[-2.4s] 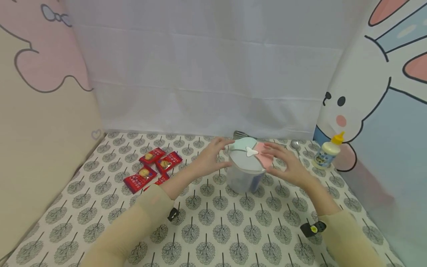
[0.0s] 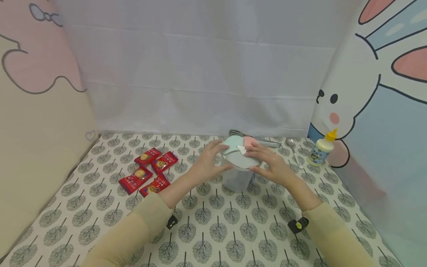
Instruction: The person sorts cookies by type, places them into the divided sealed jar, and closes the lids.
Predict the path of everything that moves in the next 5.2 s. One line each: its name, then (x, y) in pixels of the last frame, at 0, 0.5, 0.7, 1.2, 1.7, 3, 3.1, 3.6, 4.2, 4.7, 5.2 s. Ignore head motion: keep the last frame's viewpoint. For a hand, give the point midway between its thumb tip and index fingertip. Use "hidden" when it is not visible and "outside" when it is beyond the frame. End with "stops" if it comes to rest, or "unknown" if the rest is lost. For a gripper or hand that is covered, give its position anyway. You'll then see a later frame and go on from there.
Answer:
red cookie packet: (155, 187) (155, 187) (155, 187) (155, 187) (155, 187) (156, 189) (157, 188) (174, 171) (219, 155) (244, 149) (241, 157)
left hand: (231, 157) (233, 159) (232, 157) (231, 146) (223, 146) (162, 182) (163, 182) (179, 166) (218, 145) (242, 145) (238, 154)

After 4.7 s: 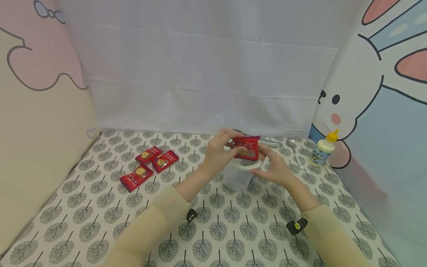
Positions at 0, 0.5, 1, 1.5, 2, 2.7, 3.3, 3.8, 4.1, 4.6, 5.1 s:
red cookie packet: (246, 148) (243, 156) (237, 179) stops
red cookie packet: (137, 177) (137, 177) (137, 177) (137, 177) (137, 177) (138, 178) (156, 163) (190, 152) (222, 149) (243, 151) (247, 154)
left hand: (243, 144) (240, 153) (231, 161) (189, 157) (148, 161) (142, 170) (156, 156) (189, 141) (217, 139) (239, 145) (243, 147)

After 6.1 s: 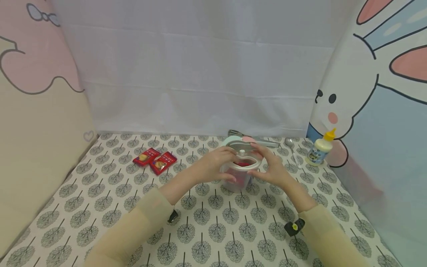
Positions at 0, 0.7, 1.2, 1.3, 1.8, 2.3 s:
red cookie packet: (163, 163) (163, 163) (163, 163) (163, 163) (166, 162) (174, 157)
left hand: (237, 171) (187, 154) (170, 155) (169, 154) (171, 161) (176, 152)

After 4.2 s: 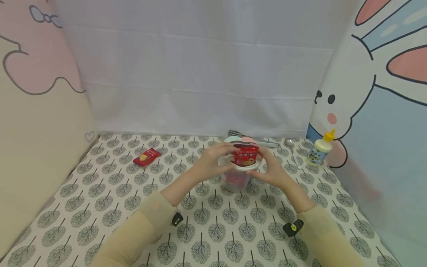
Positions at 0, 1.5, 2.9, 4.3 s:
red cookie packet: (246, 155) (241, 166) (239, 163) (239, 163)
red cookie packet: (147, 157) (147, 157) (149, 156) (169, 141)
left hand: (235, 159) (233, 169) (150, 156) (163, 138)

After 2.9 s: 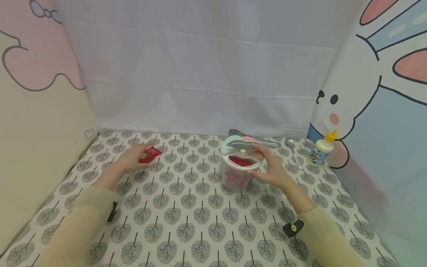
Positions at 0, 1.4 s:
red cookie packet: (149, 155) (170, 139)
left hand: (150, 154) (164, 137)

